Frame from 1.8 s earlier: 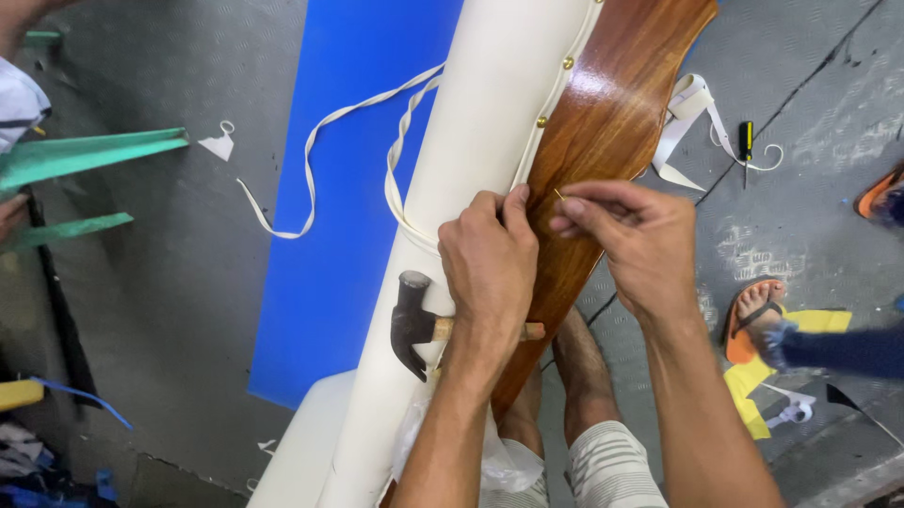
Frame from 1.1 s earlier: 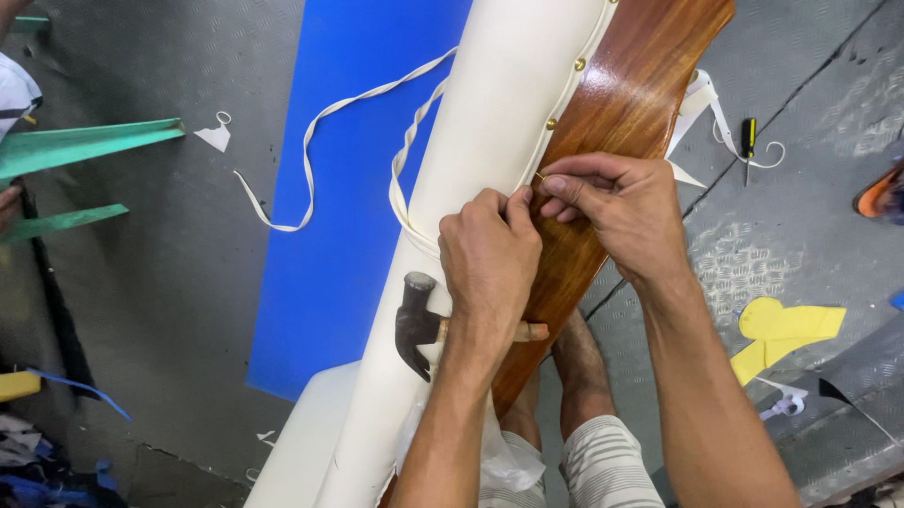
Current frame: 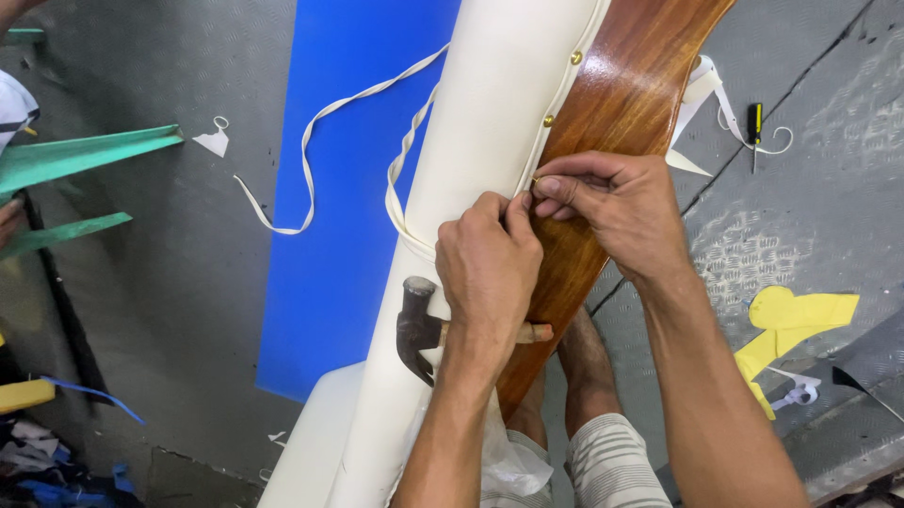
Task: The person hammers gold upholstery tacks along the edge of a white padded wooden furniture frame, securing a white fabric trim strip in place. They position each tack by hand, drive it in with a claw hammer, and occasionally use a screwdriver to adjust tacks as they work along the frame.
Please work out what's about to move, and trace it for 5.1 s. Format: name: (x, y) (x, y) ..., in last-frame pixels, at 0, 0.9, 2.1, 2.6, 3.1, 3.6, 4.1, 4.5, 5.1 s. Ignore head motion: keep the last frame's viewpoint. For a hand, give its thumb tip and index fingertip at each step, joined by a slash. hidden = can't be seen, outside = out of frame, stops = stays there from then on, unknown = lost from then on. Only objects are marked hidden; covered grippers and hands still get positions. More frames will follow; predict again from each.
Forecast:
claw hammer with wooden handle: (436, 332) (436, 332) (436, 332) (436, 332) (436, 332) (436, 332) (436, 332) (436, 332) (508, 362)
gold upholstery tack: (535, 179) (538, 187) (540, 197) (542, 198) (544, 196) (541, 191) (540, 188) (551, 172) (551, 172)
long white fabric trim strip: (394, 207) (397, 215) (407, 222) (411, 219) (404, 221) (407, 214) (411, 210) stops
left hand: (521, 194)/(517, 219) (525, 199)/(520, 227) (537, 210)/(532, 238) (539, 213)/(536, 237) (516, 218)/(520, 239) (521, 207)/(519, 230) (534, 208)/(529, 232) (535, 194)/(525, 222) (535, 187)/(525, 216)
right hand: (548, 180)/(541, 167) (552, 185)/(548, 173) (555, 200)/(553, 193) (557, 198)/(557, 194) (530, 207)/(527, 201) (539, 194)/(536, 191) (548, 188)/(544, 188) (543, 332)/(542, 306) (522, 382)/(517, 346)

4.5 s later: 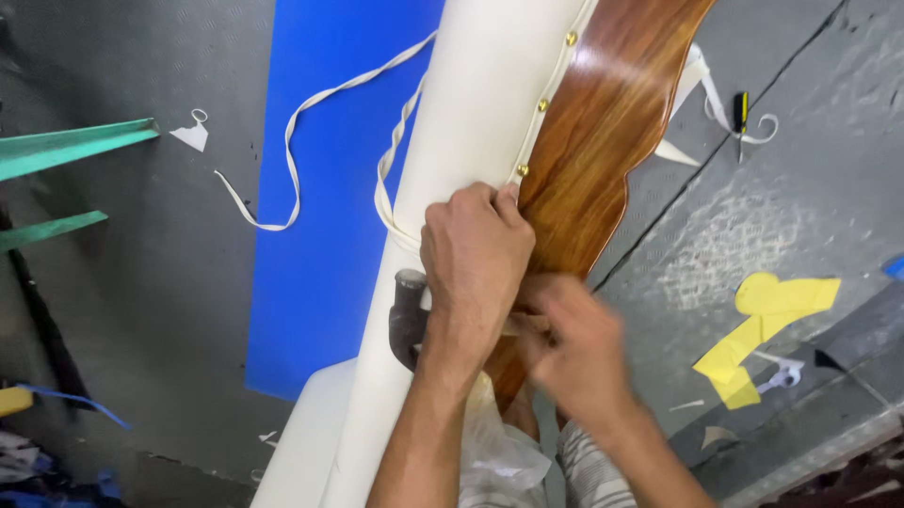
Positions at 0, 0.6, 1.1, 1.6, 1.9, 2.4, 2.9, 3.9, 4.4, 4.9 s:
claw hammer with wooden handle: (420, 325) (482, 355) (658, 222) (668, 212) (652, 216) (616, 208) (662, 195) (596, 234) (561, 249) (558, 242)
left hand: (509, 185)/(500, 214) (509, 178)/(500, 208) (524, 169)/(513, 191) (534, 176)/(524, 200) (531, 172)/(523, 191) (533, 171)/(522, 193) (532, 171)/(526, 196) (527, 193)/(514, 222) (513, 222)/(506, 233) (510, 218)/(505, 220)
right hand: (521, 324)/(519, 298) (502, 374)/(496, 339) (642, 237)/(642, 224) (644, 225)/(644, 183) (629, 224)/(631, 190) (613, 216)/(613, 185) (627, 209)/(625, 193) (615, 233)/(620, 181) (594, 251)/(578, 204) (598, 252)/(581, 203)

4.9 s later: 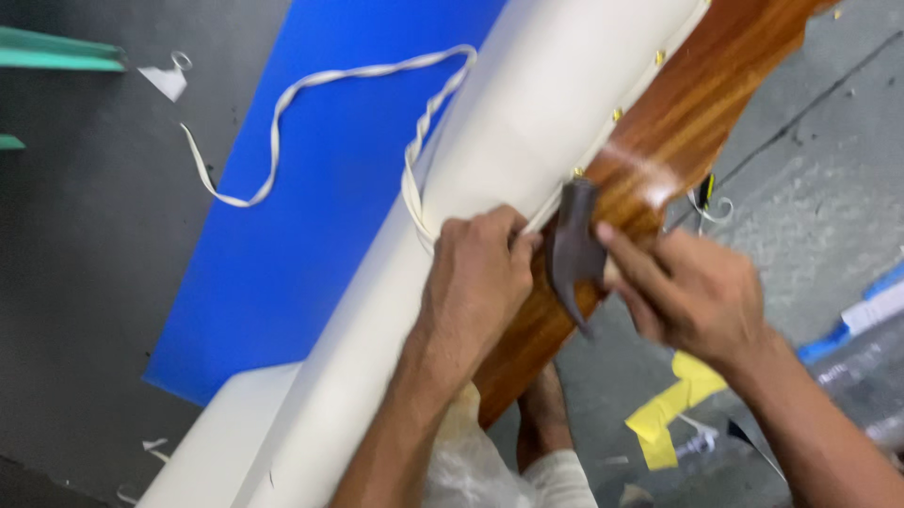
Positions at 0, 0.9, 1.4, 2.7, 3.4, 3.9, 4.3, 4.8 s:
claw hammer with wooden handle: (589, 261) (588, 288) (624, 285) (671, 251) (668, 258) (697, 271) (706, 274) (726, 250)
left hand: (535, 231)/(526, 233) (534, 234)/(525, 240) (539, 228)/(524, 242) (547, 229)/(535, 252) (549, 233)/(535, 258) (548, 237)/(537, 264) (550, 235)/(539, 261) (546, 240)/(531, 265)
right hand: (606, 283)/(604, 231) (607, 297)/(600, 256) (632, 298)/(634, 248) (702, 268)/(655, 240) (704, 270)/(661, 232) (743, 295)/(671, 248) (752, 272)/(697, 251) (787, 254)/(732, 211)

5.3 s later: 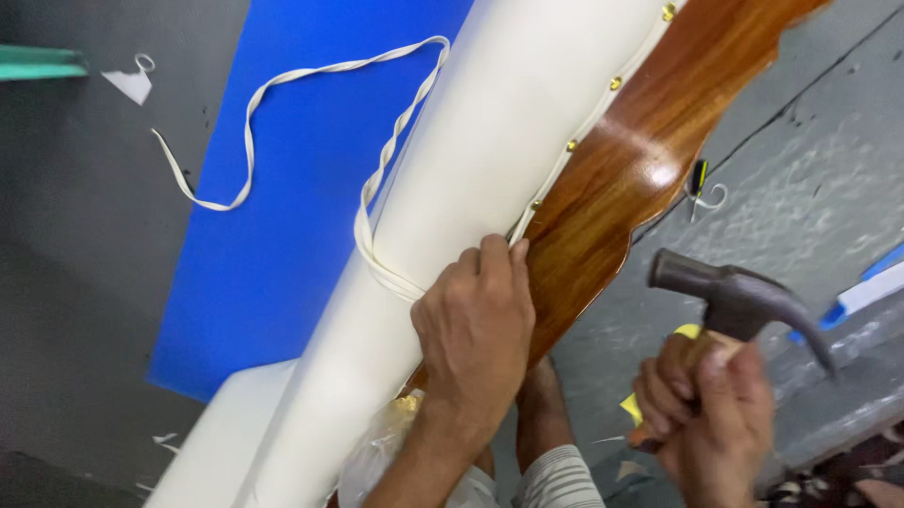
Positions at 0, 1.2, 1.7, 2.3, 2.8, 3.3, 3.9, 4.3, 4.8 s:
claw hammer with wooden handle: (727, 322) (579, 271) (578, 275) (584, 281) (545, 264) (599, 307) (628, 371) (648, 370) (643, 356)
long white fabric trim strip: (363, 233) (368, 216) (366, 218) (357, 210) (359, 210) (361, 214) (363, 230) (352, 231) (351, 232)
left hand: (522, 253)/(503, 275) (506, 242)/(482, 262) (499, 240)/(477, 262) (479, 261)/(458, 290) (485, 256)/(455, 283) (488, 254)/(458, 279) (513, 252)/(487, 258) (489, 210)/(491, 239) (476, 221)/(474, 252)
right hand: (721, 348)/(698, 379) (568, 279)/(557, 254) (564, 286)/(548, 284) (558, 290)/(551, 276) (532, 285)/(520, 293) (569, 312)/(581, 274) (614, 375)/(615, 338) (640, 377)/(635, 343) (635, 366)/(629, 326)

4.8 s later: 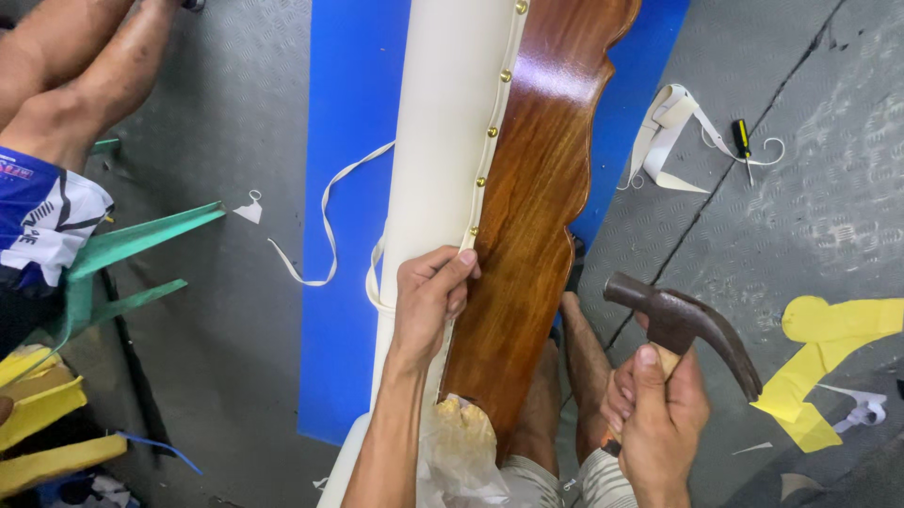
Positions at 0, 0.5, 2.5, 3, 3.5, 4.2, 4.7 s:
claw hammer with wooden handle: (668, 340) (671, 318) (598, 23) stops
black and yellow screwdriver: (743, 145) (743, 145) (743, 145) (743, 145) (772, 134) (588, 287) (614, 283)
long white fabric trim strip: (371, 285) (373, 293) (371, 283) hidden hidden (362, 305) (367, 302)
left hand: (468, 253)/(475, 278) (479, 231)/(491, 255) (471, 227)/(484, 246) (414, 289)/(417, 290) unknown
right hand: (647, 350)/(641, 313) (647, 332)/(644, 307) outside (772, 140)/(788, 117) (742, 117)/(755, 88) (615, 309)/(597, 288) (604, 307)/(600, 290)

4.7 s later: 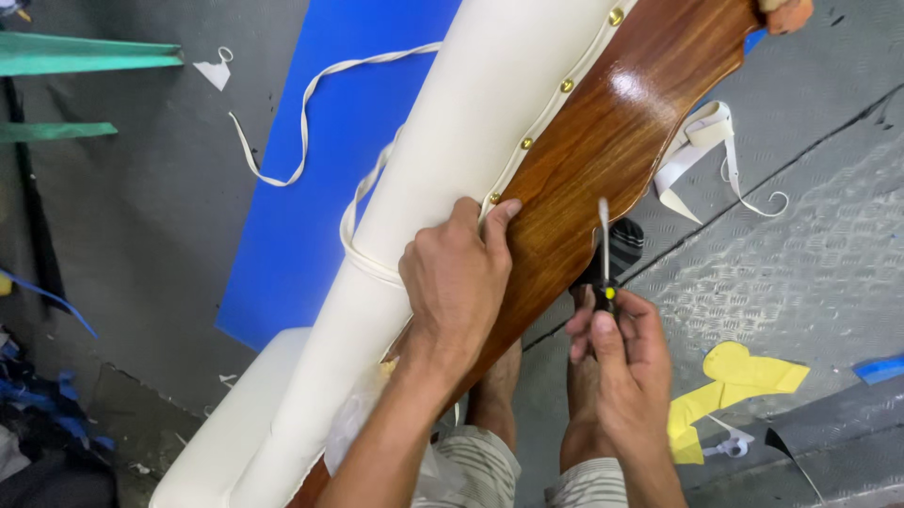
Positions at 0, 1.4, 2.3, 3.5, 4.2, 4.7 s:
black and yellow screwdriver: (605, 286) (496, 290) (507, 284) (538, 248) (540, 233) (543, 247)
gold upholstery tack: (494, 198) (494, 198) (506, 199) (518, 197) hidden hidden
long white fabric trim strip: (347, 233) (360, 224) (361, 215) (367, 200) (376, 193) (373, 214)
left hand: (510, 202)/(481, 236) (490, 227)/(483, 256) (491, 221)/(478, 247) (494, 218)/(505, 242) (470, 171)/(476, 210) (504, 211)/(535, 185)
right hand: (599, 316)/(599, 294) (498, 273)/(477, 270) (513, 220)/(495, 295) (510, 202)/(500, 190) (508, 186)/(496, 182) (520, 207)/(511, 191)

